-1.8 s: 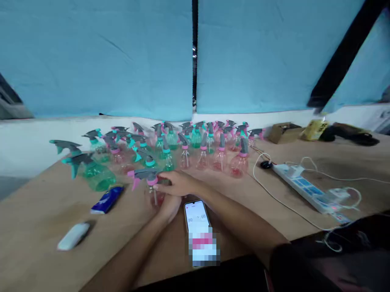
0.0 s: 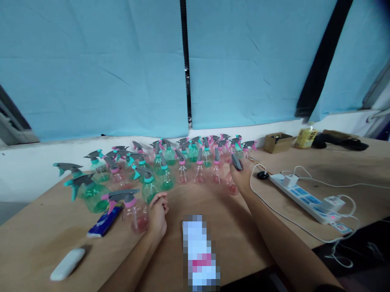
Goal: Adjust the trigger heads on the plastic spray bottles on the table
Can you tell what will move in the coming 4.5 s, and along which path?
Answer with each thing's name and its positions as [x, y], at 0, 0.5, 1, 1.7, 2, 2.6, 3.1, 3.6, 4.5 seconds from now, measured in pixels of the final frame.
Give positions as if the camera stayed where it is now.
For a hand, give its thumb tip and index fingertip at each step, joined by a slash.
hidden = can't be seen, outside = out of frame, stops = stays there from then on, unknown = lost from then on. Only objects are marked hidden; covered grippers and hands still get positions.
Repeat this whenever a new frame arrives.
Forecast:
pink spray bottle with grey trigger head: [233, 174] [202, 191] [193, 192] [190, 193] [190, 192] [189, 193] [189, 193] [190, 192] [232, 175]
left hand: [166, 202]/[166, 196] [173, 201]/[172, 198] [176, 203]/[176, 199] [180, 207]/[181, 205] stops
right hand: [233, 165]/[233, 159] [197, 183]/[195, 183] [187, 184]/[182, 183] [184, 186]/[179, 184] [183, 186]/[180, 185] [183, 186]/[181, 185] [183, 186]/[180, 185] [184, 183]/[182, 184] [228, 173]/[239, 161]

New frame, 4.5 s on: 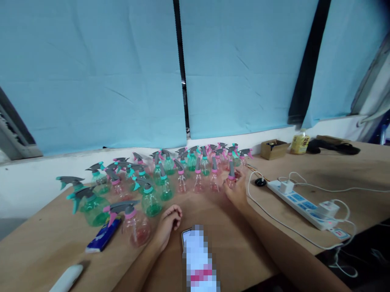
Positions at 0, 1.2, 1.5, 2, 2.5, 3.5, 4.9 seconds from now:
pink spray bottle with grey trigger head: [214, 177] [214, 177] [213, 179] [211, 184] [197, 201] [190, 199] [191, 200]
right hand: [226, 181]/[236, 169] [210, 185]/[214, 173] [211, 184]/[216, 174] [209, 188]/[218, 173] [193, 193]/[195, 177] [184, 191]/[179, 187] [185, 192]/[181, 191]

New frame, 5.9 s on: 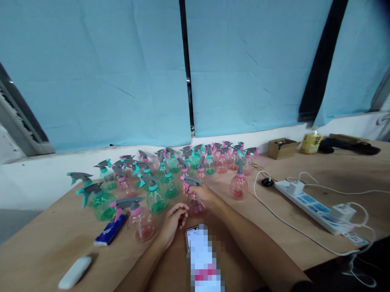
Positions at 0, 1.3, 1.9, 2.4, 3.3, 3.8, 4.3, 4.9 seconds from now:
pink spray bottle with grey trigger head: [196, 198] [218, 176] stops
pink spray bottle with grey trigger head: [201, 173] [201, 173] [202, 174] [202, 179] [198, 196] stops
right hand: [188, 190]/[185, 190] [214, 173]/[221, 162] [196, 185]/[193, 175] [200, 182]/[201, 172] [194, 187]/[186, 185] [191, 191]/[185, 189] stops

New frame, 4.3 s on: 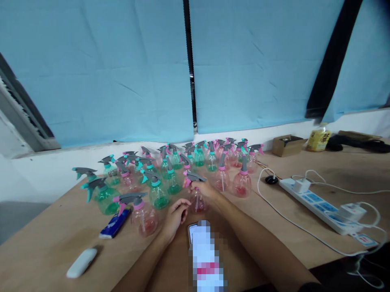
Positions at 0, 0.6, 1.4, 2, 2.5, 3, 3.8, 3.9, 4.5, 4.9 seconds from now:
pink spray bottle with grey trigger head: [199, 195] [199, 194] [198, 195] [197, 195] [202, 181] [205, 175] stops
pink spray bottle with grey trigger head: [187, 170] [187, 170] [187, 170] [187, 170] [187, 170] [187, 170] [187, 170] [186, 173] [186, 180] [190, 186]
right hand: [193, 186]/[186, 185] [193, 187]/[187, 186] [192, 187]/[184, 183] [190, 186]/[186, 183] [200, 182]/[204, 166] [203, 183]/[210, 164] [187, 181]/[183, 169] [185, 182]/[182, 170] [185, 181]/[193, 164] [187, 176]/[183, 170]

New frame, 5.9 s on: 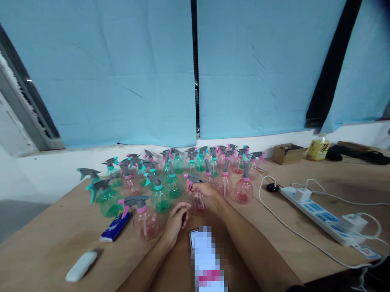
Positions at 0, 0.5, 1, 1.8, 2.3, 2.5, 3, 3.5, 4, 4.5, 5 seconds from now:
pink spray bottle with grey trigger head: [199, 195] [199, 195] [199, 196] [197, 192] [193, 185] [193, 181] [196, 174] stops
green spray bottle with grey trigger head: [173, 182] [173, 182] [173, 182] [173, 182] [173, 182] [173, 182] [173, 182] [173, 182] [184, 189] [193, 192] [198, 194]
right hand: [193, 188]/[190, 188] [193, 189]/[190, 189] [193, 189]/[188, 188] [191, 183]/[186, 178] [191, 187]/[195, 171] [191, 183]/[196, 171] [188, 186]/[186, 176] [170, 186]/[165, 176] [182, 187]/[177, 184] [188, 185]/[198, 194] [194, 183]/[190, 180]

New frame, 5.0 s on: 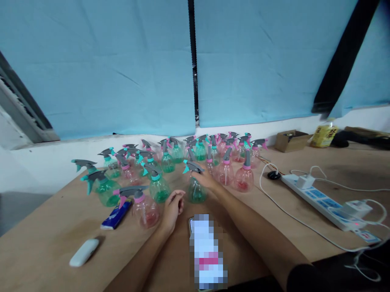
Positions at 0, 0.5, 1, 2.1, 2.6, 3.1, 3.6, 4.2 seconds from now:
green spray bottle with grey trigger head: [196, 183] [197, 184] [197, 184] [197, 184] [196, 184] [190, 182] [186, 180] [185, 181]
right hand: [192, 173]/[188, 169] [192, 175]/[185, 174] [192, 176]/[185, 175] [191, 176]/[185, 175] [190, 175]/[184, 173] [189, 176]/[185, 166] [182, 176]/[185, 164] [181, 181]/[177, 180]

